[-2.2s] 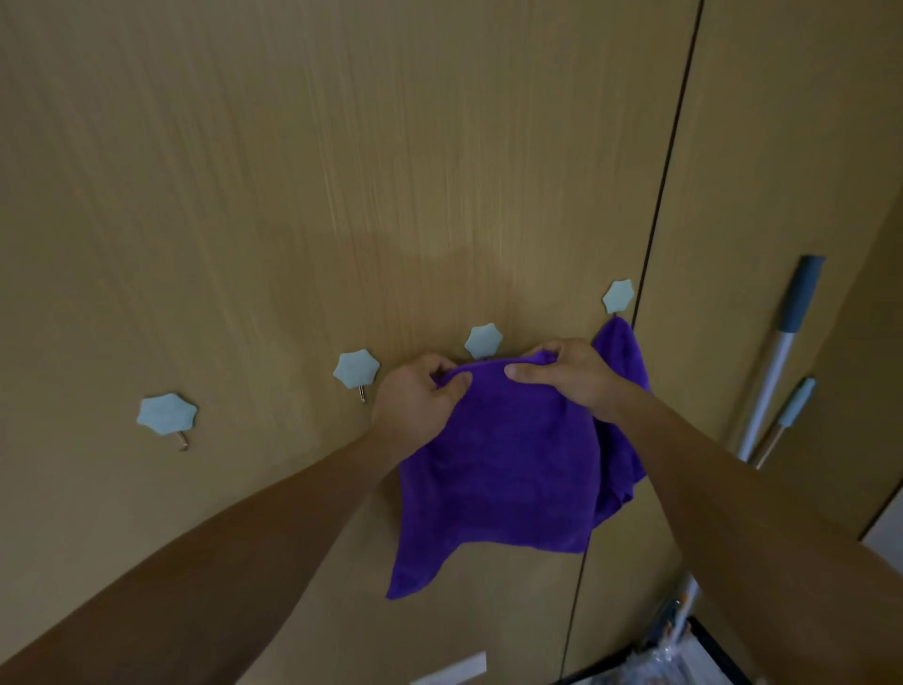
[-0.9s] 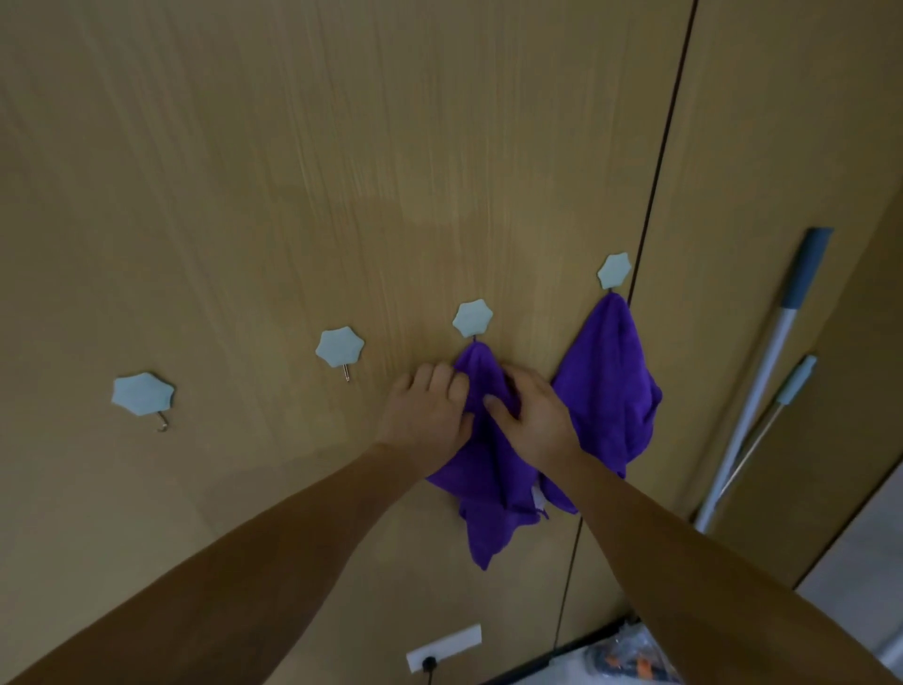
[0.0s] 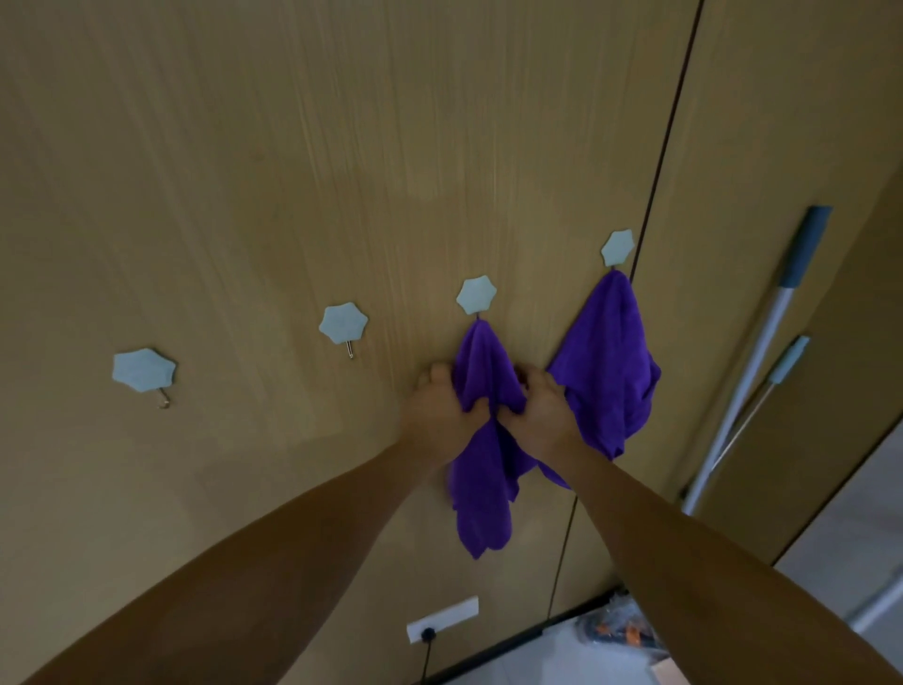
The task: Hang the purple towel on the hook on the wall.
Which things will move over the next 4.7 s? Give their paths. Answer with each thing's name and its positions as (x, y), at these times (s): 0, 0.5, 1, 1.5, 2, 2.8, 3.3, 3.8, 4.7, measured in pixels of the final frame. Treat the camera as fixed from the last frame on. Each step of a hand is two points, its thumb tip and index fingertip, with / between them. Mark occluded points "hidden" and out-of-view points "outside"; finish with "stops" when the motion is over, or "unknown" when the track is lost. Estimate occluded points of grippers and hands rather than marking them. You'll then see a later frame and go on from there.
purple towel: (487, 441) (497, 435) (499, 404) stops
left hand: (485, 399)/(454, 383) (483, 444)/(459, 395) outside outside outside outside outside outside outside
right hand: (497, 409)/(513, 377) (532, 464)/(568, 422) outside unknown

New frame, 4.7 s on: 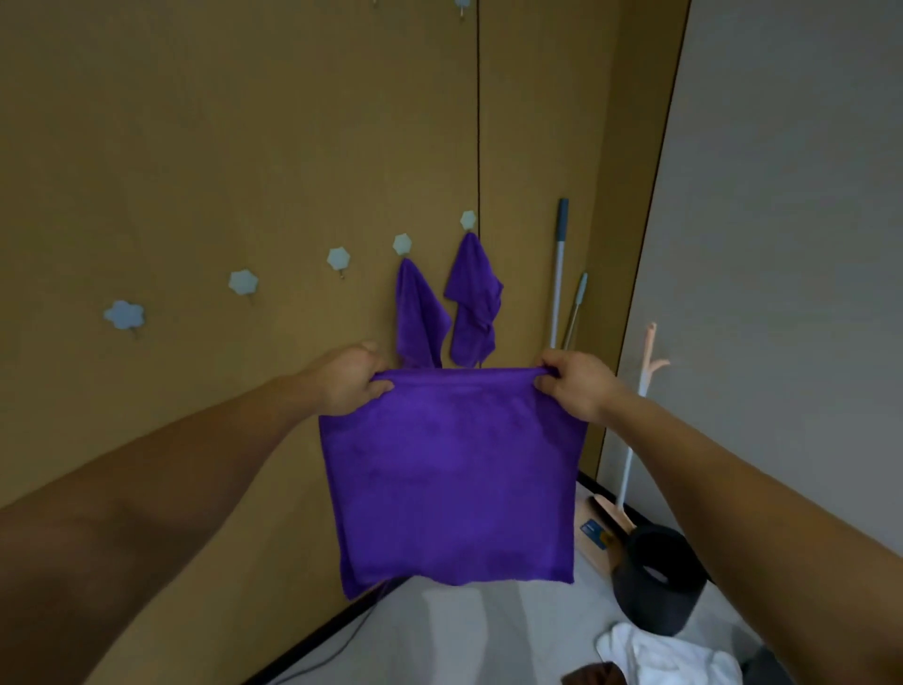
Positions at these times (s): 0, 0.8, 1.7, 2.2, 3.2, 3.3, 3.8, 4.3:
purple towel: (454, 476) (363, 409) (357, 330) (362, 335) (365, 343) stops
left hand: (391, 381)/(375, 383) (349, 311)/(337, 331) (333, 267)/(326, 278) (332, 285)/(326, 301) (351, 316)/(348, 294) (348, 321)/(350, 313) (352, 306)/(332, 299) (351, 321)/(331, 310)
right hand: (536, 379)/(534, 379) (388, 326)/(397, 326) (357, 261)/(365, 268) (354, 275)/(360, 281) (365, 310)/(358, 305) (367, 310)/(361, 309) (362, 314)/(369, 297) (370, 330)/(376, 314)

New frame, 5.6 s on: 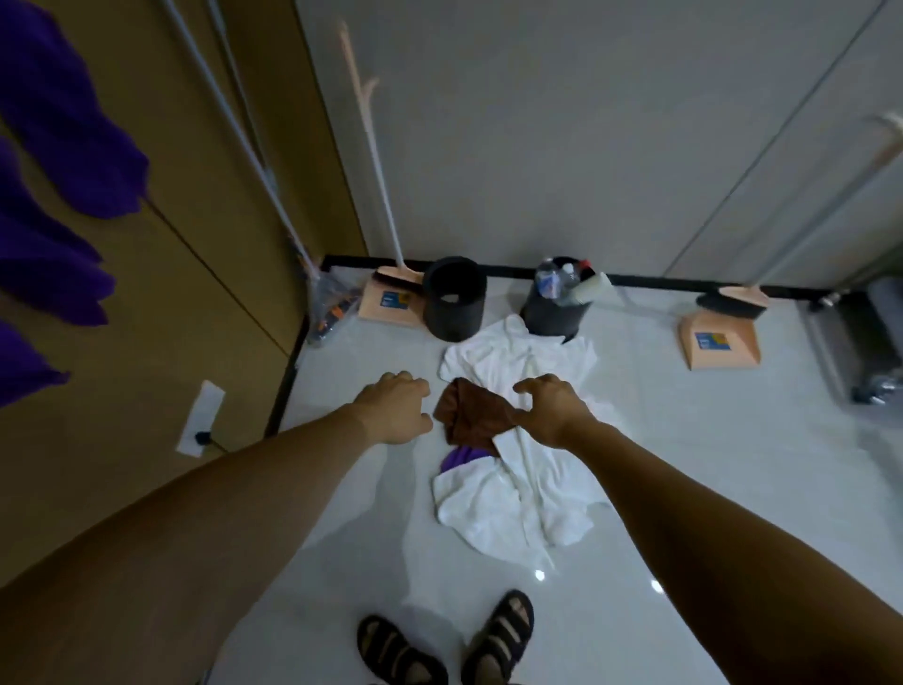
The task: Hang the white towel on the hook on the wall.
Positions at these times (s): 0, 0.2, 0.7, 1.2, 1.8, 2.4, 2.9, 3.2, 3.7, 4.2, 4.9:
white towel: (571, 463) (571, 463) (571, 463) (553, 427) (543, 345) (475, 195) (435, 284) (407, 257) (380, 223) (353, 273) (376, 254)
left hand: (431, 415)/(425, 386) (498, 448)/(491, 428) (512, 473)/(509, 457) (512, 482)/(509, 467) (545, 380)/(541, 368) (455, 185)/(440, 176) outside/(307, 22) outside outside outside outside/(13, 240)
right hand: (511, 407)/(520, 392) (569, 453)/(577, 432) (545, 487)/(558, 475) (556, 480)/(557, 482) (544, 356)/(550, 355) (543, 101)/(540, 111) (500, 96)/(505, 108) (430, 39)/(436, 74) outside/(580, 5) (513, 30)/(515, 69) outside

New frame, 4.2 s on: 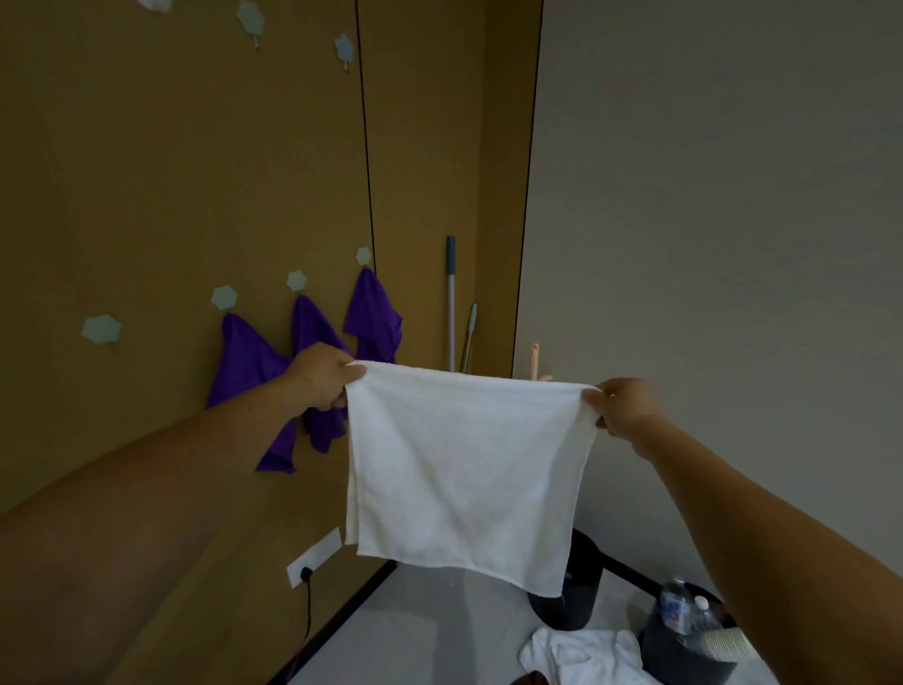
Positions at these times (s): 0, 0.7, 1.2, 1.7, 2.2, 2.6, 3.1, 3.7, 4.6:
white towel: (466, 473) (484, 469) (501, 468) (502, 466) (485, 469) (478, 464) (454, 444) (387, 321) (358, 210)
left hand: (360, 366)/(357, 385) (354, 392)/(355, 403) (373, 394)/(372, 389) (380, 382)/(386, 370) (401, 405)/(385, 398) (393, 363)/(389, 366) (437, 324)/(426, 330) (362, 225)/(351, 237) (343, 97)/(335, 109)
right hand: (589, 391)/(590, 407) (589, 377)/(590, 364) (602, 377)/(605, 366) (617, 377)/(614, 366) (600, 395)/(601, 390) (587, 366)/(594, 367) (489, 345)/(499, 352) (423, 235)/(411, 233) (372, 116)/(383, 120)

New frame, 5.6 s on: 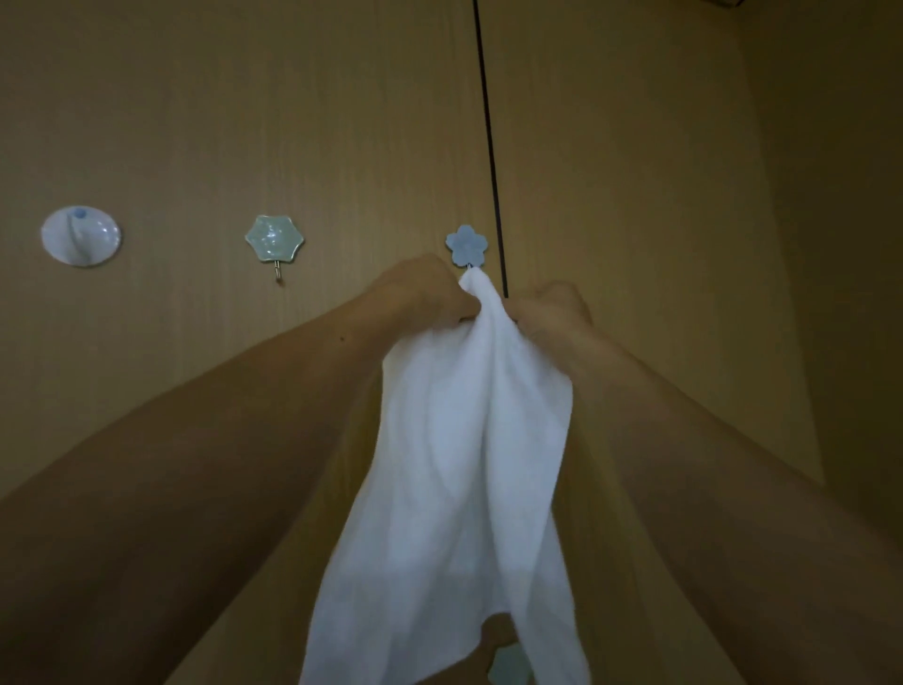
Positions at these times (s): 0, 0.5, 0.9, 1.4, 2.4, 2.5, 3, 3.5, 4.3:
white towel: (466, 480) (505, 483) (494, 477) (500, 509) (494, 613) stops
left hand: (471, 303)/(447, 313) (466, 302)/(460, 299) (477, 288)/(468, 297) (502, 353)/(469, 324) outside unknown
right hand: (494, 305)/(517, 320) (503, 301)/(491, 297) (486, 298)/(470, 285) (496, 350)/(505, 314) outside unknown

